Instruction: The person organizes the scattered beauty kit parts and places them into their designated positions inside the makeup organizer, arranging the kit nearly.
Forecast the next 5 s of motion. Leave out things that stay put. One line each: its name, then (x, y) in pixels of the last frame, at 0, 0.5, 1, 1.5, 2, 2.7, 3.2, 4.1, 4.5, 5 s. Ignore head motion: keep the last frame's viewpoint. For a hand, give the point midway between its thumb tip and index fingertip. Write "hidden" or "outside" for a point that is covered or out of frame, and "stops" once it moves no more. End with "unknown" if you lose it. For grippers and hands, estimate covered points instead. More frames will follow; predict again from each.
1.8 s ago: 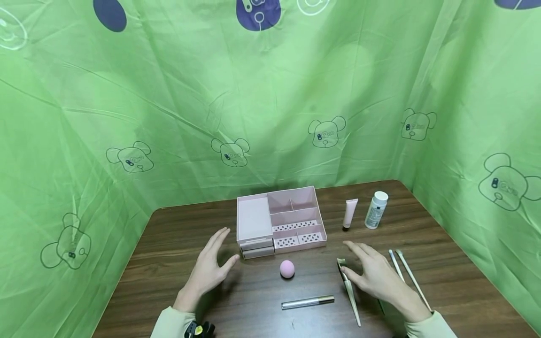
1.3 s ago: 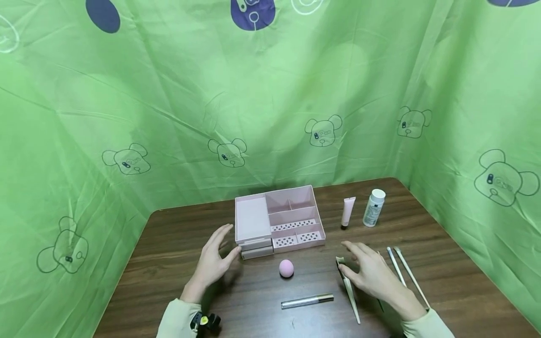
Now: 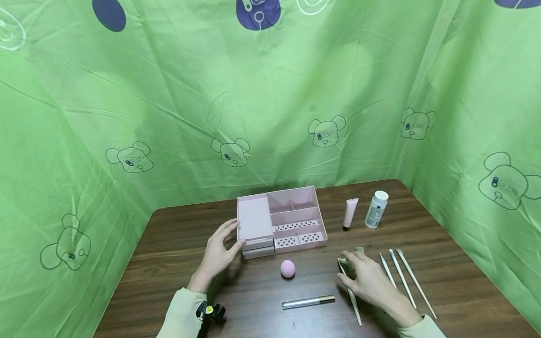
wide makeup brush with cream handle: (351, 290) (351, 290) (351, 290) (351, 291) (351, 292) (349, 282) (344, 272) (328, 251) (319, 243) (306, 234)
right hand: (339, 266) (340, 269) (341, 273) (343, 277) (344, 278) (343, 268) (337, 257) (322, 238) (313, 230) (300, 222)

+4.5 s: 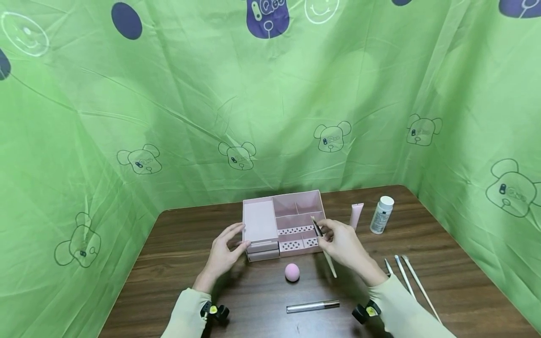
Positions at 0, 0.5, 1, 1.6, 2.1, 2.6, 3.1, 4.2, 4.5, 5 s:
wide makeup brush with cream handle: (324, 246) (311, 237) (299, 231) (290, 224) (285, 220) (281, 218) (274, 215) (262, 213) stops
right hand: (318, 233) (306, 225) (293, 219) (284, 213) (279, 209) (274, 205) (268, 204) (258, 202) stops

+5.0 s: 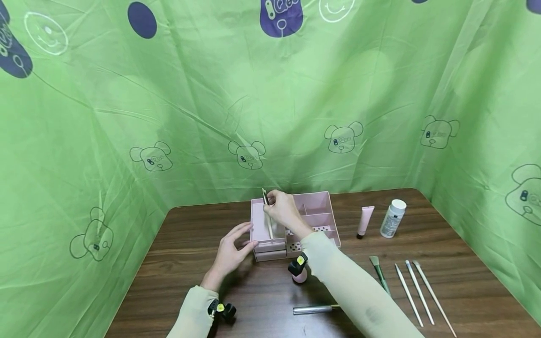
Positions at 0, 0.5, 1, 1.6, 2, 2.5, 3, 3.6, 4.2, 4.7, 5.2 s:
wide makeup brush with cream handle: (268, 213) (264, 215) (260, 217) (257, 218) stops
right hand: (264, 202) (261, 203) (258, 206) (256, 208) (255, 209) (255, 209) (261, 207) (271, 206) (280, 205) (291, 207) (307, 211)

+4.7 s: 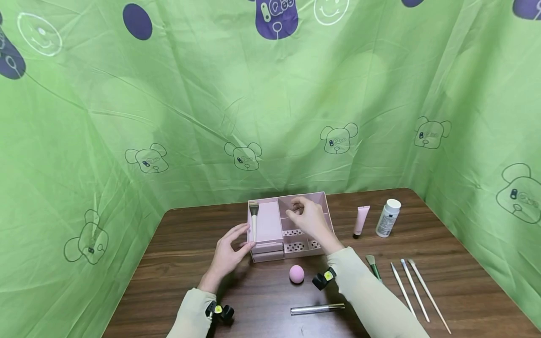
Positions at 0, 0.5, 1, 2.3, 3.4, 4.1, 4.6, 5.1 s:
right hand: (288, 208) (304, 212) (321, 217) (351, 232) (367, 242) (371, 252) (371, 255) (370, 262)

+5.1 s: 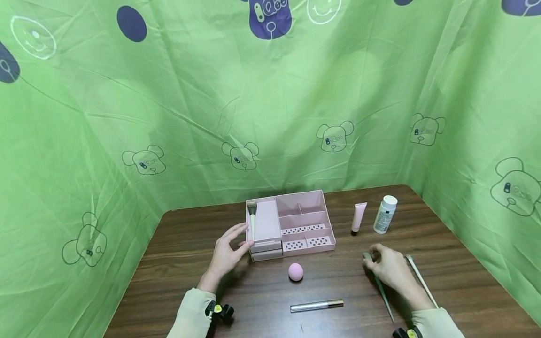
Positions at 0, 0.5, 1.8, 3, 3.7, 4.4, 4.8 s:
green-handled makeup brush: (380, 284) (379, 285) (377, 279) (361, 263) (349, 254) (340, 245) (336, 242)
right hand: (368, 259) (369, 265) (365, 257) (350, 241) (339, 232) (330, 223) (326, 220)

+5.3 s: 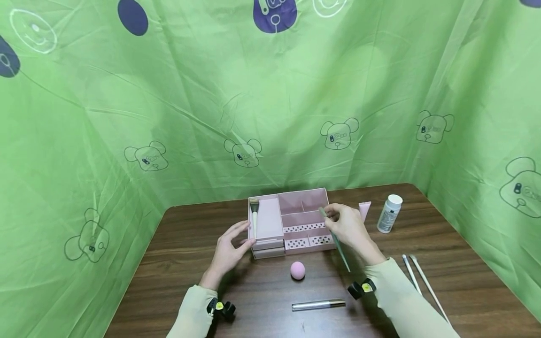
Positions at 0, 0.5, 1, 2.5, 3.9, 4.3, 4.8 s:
green-handled makeup brush: (335, 238) (330, 236) (322, 231) (311, 229) (292, 219) (286, 216) (279, 216)
right hand: (325, 217) (319, 211) (310, 207) (298, 205) (280, 197) (275, 196) (268, 195)

